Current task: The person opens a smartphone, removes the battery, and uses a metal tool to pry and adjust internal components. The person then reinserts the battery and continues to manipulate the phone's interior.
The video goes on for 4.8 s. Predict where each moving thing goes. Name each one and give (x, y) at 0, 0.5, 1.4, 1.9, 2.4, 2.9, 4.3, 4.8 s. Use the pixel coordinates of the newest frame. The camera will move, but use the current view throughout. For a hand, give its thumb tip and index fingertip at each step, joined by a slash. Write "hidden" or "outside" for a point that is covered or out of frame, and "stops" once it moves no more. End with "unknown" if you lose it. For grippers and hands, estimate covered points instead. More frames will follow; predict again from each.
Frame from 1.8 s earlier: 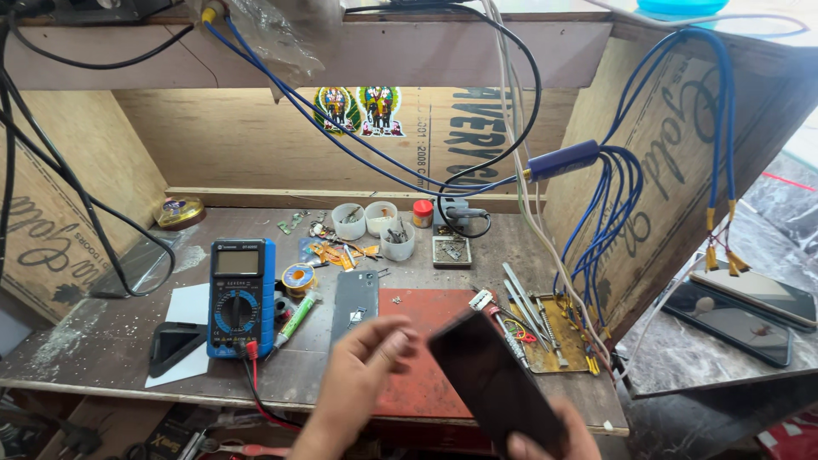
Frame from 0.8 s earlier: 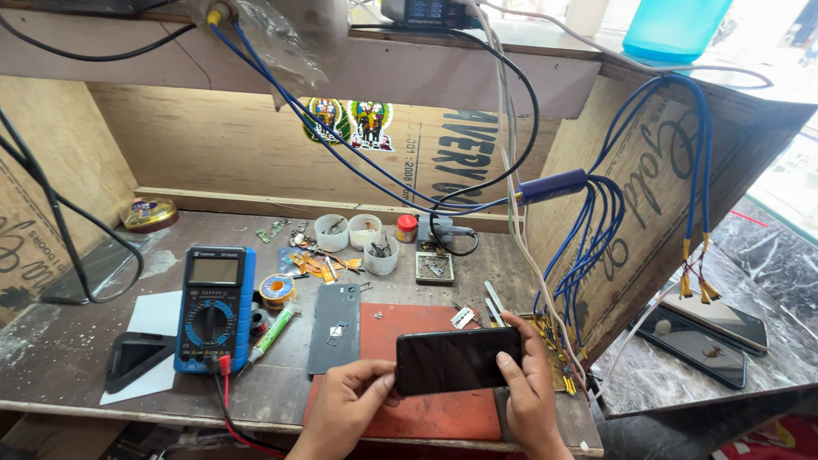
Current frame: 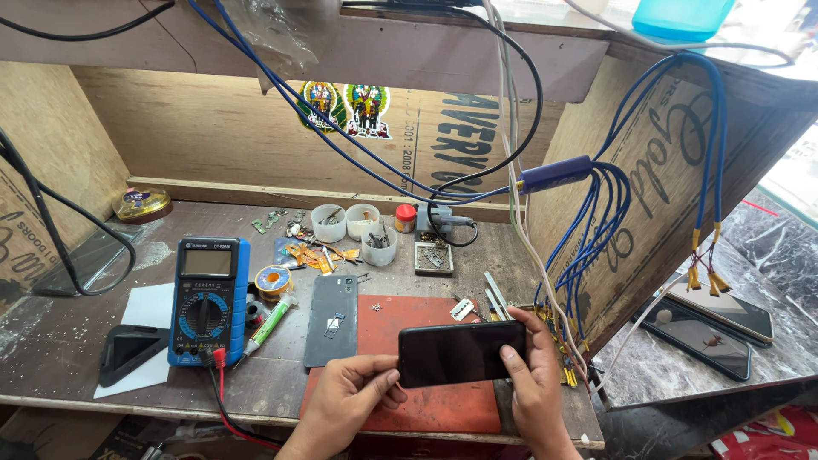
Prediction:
black smartphone: (461, 354) (454, 349) (449, 359) (448, 367) (452, 379) (458, 373) (437, 378) (437, 387)
left hand: (390, 374)/(403, 365) (386, 362)/(399, 355) (386, 386)/(399, 326) (381, 373)/(394, 346) (385, 377)/(398, 371) (408, 400)/(426, 367) (415, 368)/(421, 318) (421, 332)/(426, 314)
right hand: (506, 350)/(509, 311) (497, 348)/(501, 309) (493, 351)/(489, 314) (489, 357)/(488, 318) (492, 359)/(492, 319) (487, 331)/(494, 309) (457, 325)/(455, 309) (451, 329)/(447, 315)

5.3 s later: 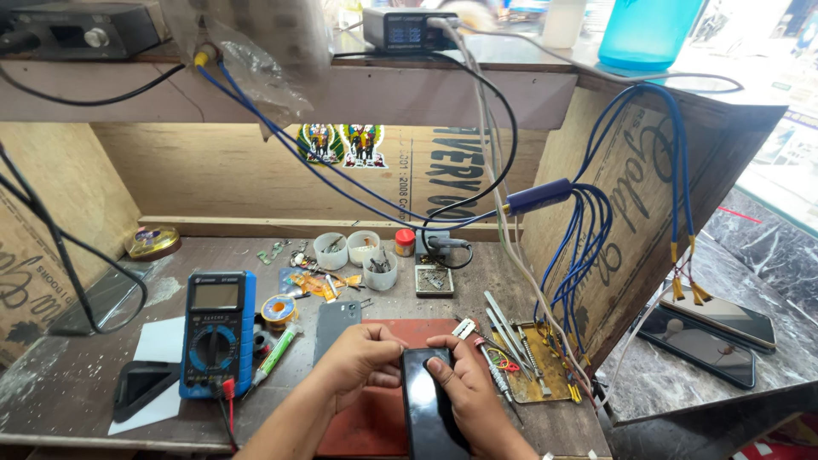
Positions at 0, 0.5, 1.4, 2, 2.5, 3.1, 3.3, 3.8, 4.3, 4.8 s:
black smartphone: (435, 409) (417, 368) (438, 385) (439, 389) (440, 401) (439, 409) (439, 410) (436, 410) (420, 352) (437, 359)
left hand: (403, 346)/(401, 347) (353, 357)/(349, 350) (377, 406)/(390, 350) (380, 402)/(392, 358) (378, 390)/(389, 375) (377, 389)/(388, 384) (379, 388)/(390, 384) (387, 392)/(406, 384) (418, 387)/(405, 355) (417, 405)/(417, 364)
right hand: (434, 361)/(428, 344) (466, 353)/(451, 337) (459, 369)/(465, 353) (458, 374)/(464, 357) (457, 381)/(463, 363) (457, 387)/(463, 366) (458, 387)/(463, 367) (450, 379)/(453, 344) (440, 347)/(442, 328) (427, 368)/(456, 331)

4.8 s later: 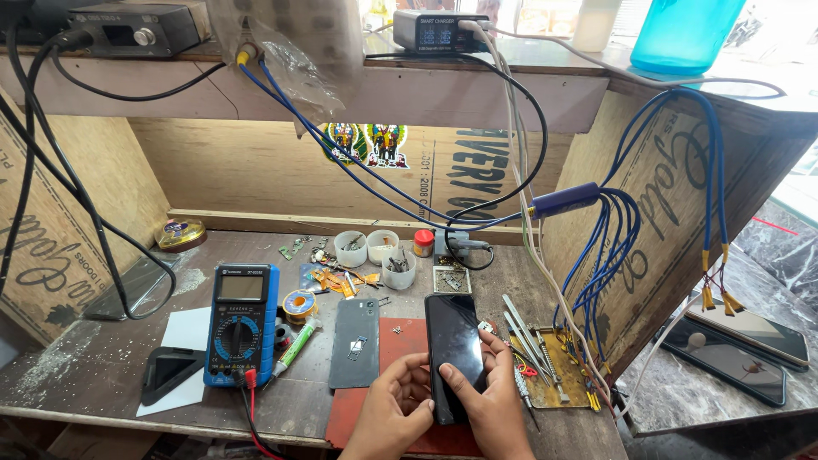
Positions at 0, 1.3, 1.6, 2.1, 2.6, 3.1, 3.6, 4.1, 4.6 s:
black smartphone: (456, 358) (441, 375) (441, 378) (436, 382) (439, 378) (439, 375) (421, 359) (398, 369) (406, 367)
left hand: (435, 402)/(436, 362) (411, 363)/(405, 314) (408, 352)/(404, 317) (391, 331)/(397, 325) (392, 329)/(408, 308) (385, 331)/(388, 310) (419, 371)/(411, 332) (370, 364)/(420, 341) (394, 369)/(411, 341)
right hand: (447, 367)/(476, 332) (428, 393)/(446, 345) (427, 397)/(445, 345) (425, 402)/(441, 349) (427, 403)/(445, 343) (432, 396)/(447, 342) (421, 418)/(434, 342) (432, 402)/(436, 396) (410, 447)/(413, 403)

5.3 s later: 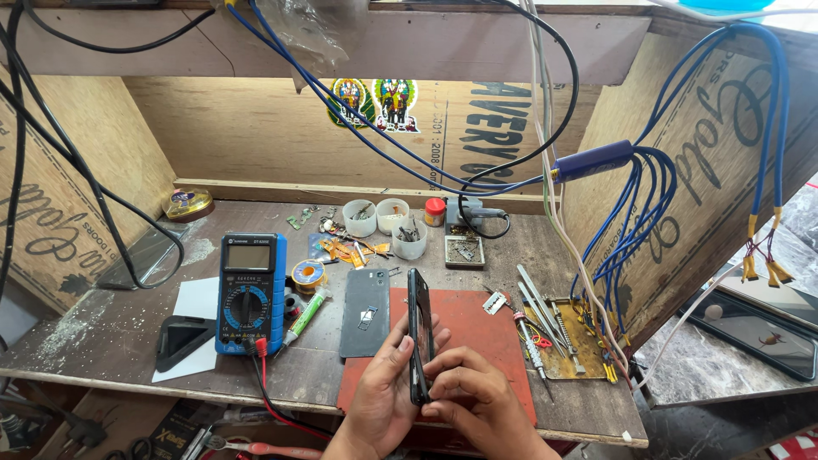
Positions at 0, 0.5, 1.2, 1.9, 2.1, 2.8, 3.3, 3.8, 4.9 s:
black inner phone frame: (423, 336) (426, 335) (436, 338) (438, 338) (441, 338) (410, 331) (414, 329) (423, 332) (438, 334)
left hand: (404, 338)/(424, 313) (406, 338)/(427, 315) (439, 370)/(419, 307) (442, 372)/(415, 306) (436, 373)/(414, 307) (378, 348)/(430, 321) (374, 345)/(428, 319) (390, 344)/(441, 326) (418, 354)/(448, 317)
right hand: (431, 409)/(437, 397) (428, 414)/(435, 399) (452, 354)/(448, 331) (442, 348)/(439, 329) (441, 347)/(438, 328) (421, 408)/(418, 366) (425, 404)/(414, 379) (440, 333)/(437, 320) (462, 314)/(457, 301)

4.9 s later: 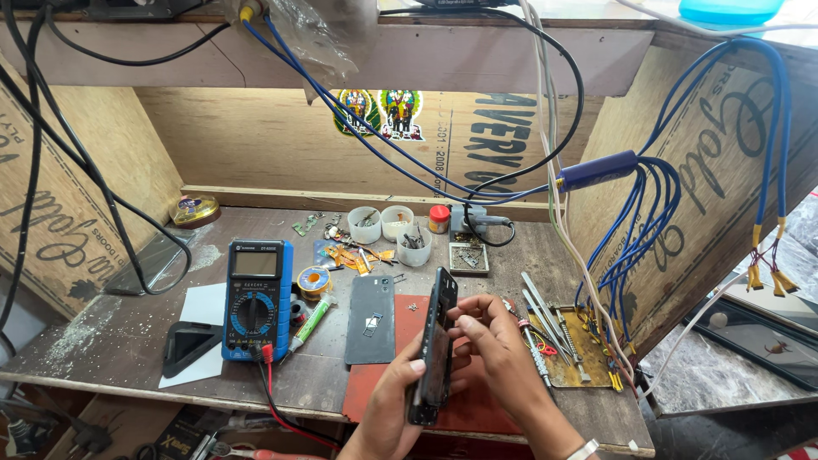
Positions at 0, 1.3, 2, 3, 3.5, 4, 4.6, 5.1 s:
black smartphone: (431, 348) (418, 359) (439, 369) (442, 374) (451, 380) (473, 389) (496, 406) (507, 408)
black inner phone frame: (440, 341) (486, 355) (483, 318) stops
left hand: (420, 361)/(450, 325) (390, 357)/(438, 325) (431, 364)/(452, 347) (419, 356)/(461, 355) (451, 382)/(448, 331) (453, 399)/(439, 339) (474, 423)/(457, 368) (488, 430)/(466, 368)
right hand: (463, 321)/(459, 309) (499, 337)/(509, 311) (456, 349)/(459, 339) (462, 348)/(471, 342) (466, 361)/(462, 342) (509, 368)/(491, 351) (537, 383)/(502, 362) (554, 386)/(497, 363)

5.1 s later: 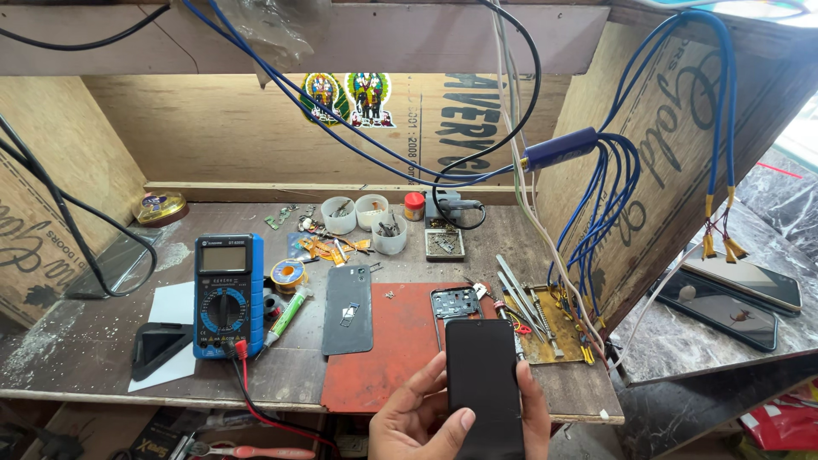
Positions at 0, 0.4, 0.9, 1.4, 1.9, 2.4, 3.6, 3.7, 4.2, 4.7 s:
black smartphone: (483, 390) (476, 389) (455, 325) (451, 334) (451, 336) (447, 329) (397, 330) (396, 330) (400, 334) (406, 334)
left hand: (465, 413)/(442, 353) (457, 405)/(436, 350) (432, 325)/(427, 285) (430, 333)/(425, 294) (430, 333)/(424, 293) (426, 329)/(418, 292) (365, 311)/(421, 295) (361, 312)/(418, 293) (365, 318)/(433, 298) (376, 317)/(438, 299)
right hand: (528, 365)/(472, 347) (514, 356)/(461, 343) (484, 288)/(441, 295) (478, 288)/(452, 284) (478, 284)/(445, 288) (475, 284)/(450, 293) (420, 366)/(417, 337) (422, 363)/(419, 338) (428, 347)/(434, 325) (434, 333)/(438, 327)

